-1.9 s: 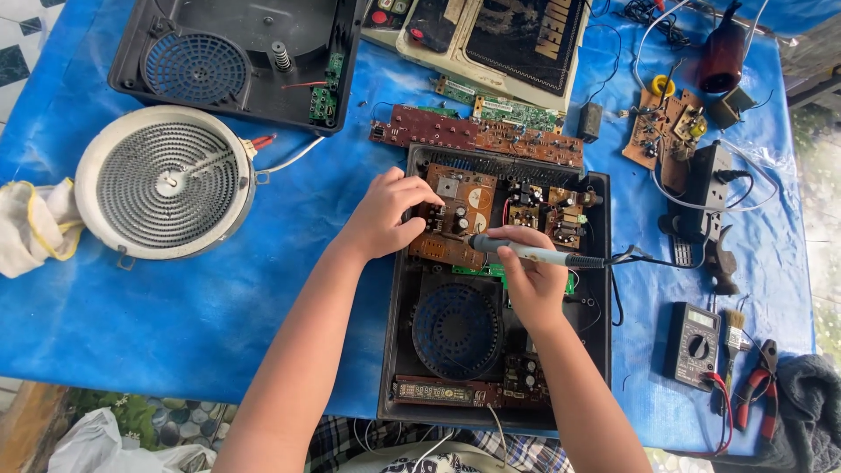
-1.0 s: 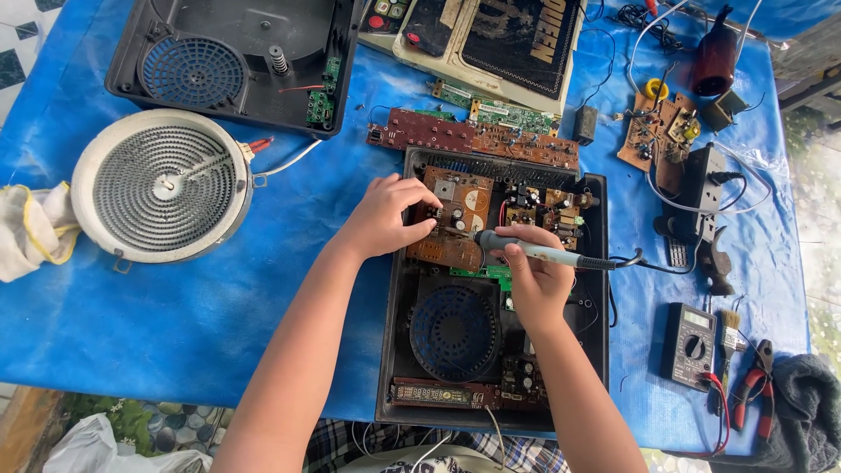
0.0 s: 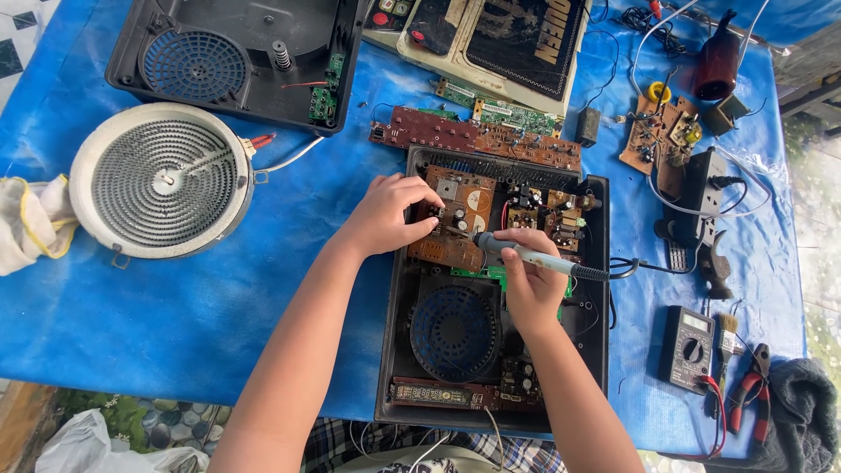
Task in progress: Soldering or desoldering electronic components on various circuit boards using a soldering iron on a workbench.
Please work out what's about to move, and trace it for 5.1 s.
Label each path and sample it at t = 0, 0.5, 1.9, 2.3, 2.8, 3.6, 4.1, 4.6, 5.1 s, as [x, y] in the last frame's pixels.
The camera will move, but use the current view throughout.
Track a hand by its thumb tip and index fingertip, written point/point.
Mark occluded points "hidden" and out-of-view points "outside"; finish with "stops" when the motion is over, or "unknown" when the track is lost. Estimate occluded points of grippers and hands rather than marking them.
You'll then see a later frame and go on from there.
grey and light blue soldering iron: [528, 254] [523, 256] [546, 258] [547, 259] [555, 258] [551, 256] [531, 246] [522, 245] [522, 241]
right hand: [508, 244]/[513, 235] [500, 246]/[505, 238] [525, 242]/[528, 237] [525, 242]/[529, 236] [538, 241]/[542, 234] [532, 240]/[536, 230] [508, 229]/[511, 216] stops

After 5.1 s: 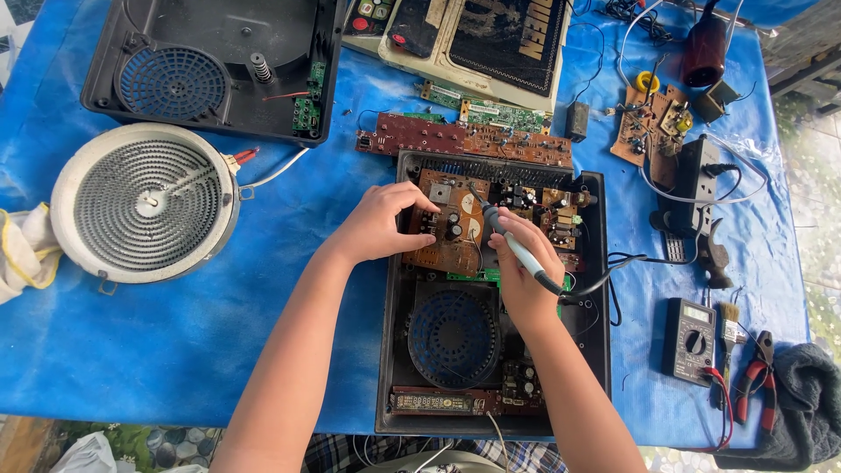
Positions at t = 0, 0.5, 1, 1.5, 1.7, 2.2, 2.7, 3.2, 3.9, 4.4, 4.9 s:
grey and light blue soldering iron: [515, 244] [506, 246] [504, 248] [508, 248] [602, 237] [604, 247] [602, 245] [590, 253] [597, 257] [591, 259] [588, 259]
left hand: [434, 241]/[436, 215] [434, 241]/[437, 214] [433, 240]/[437, 214] [434, 241]/[438, 215] [431, 241]/[435, 215] [434, 221]/[441, 212] [434, 217]/[441, 212] stops
right hand: [496, 233]/[497, 220] [485, 233]/[481, 225] [485, 236]/[482, 227] [483, 238]/[485, 226] [601, 228]/[593, 213] [581, 233]/[587, 226] [580, 232]/[586, 226] [565, 239]/[576, 232] [571, 244]/[580, 239] [567, 247]/[576, 242] [561, 250]/[569, 242]

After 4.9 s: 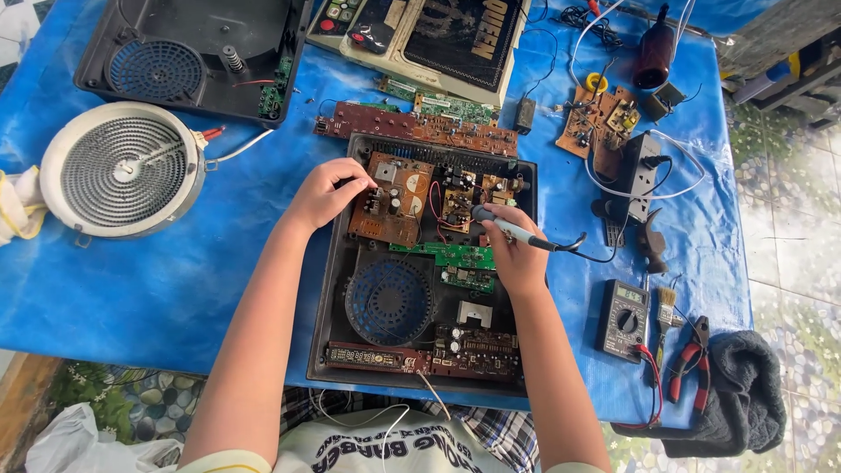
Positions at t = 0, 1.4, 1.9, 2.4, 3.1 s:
grey and light blue soldering iron: [507, 227] [576, 225] stops
right hand: [485, 219]/[491, 212] [574, 229]/[583, 225] [599, 279]/[599, 270] [603, 283]/[596, 264] [572, 258]/[567, 261]

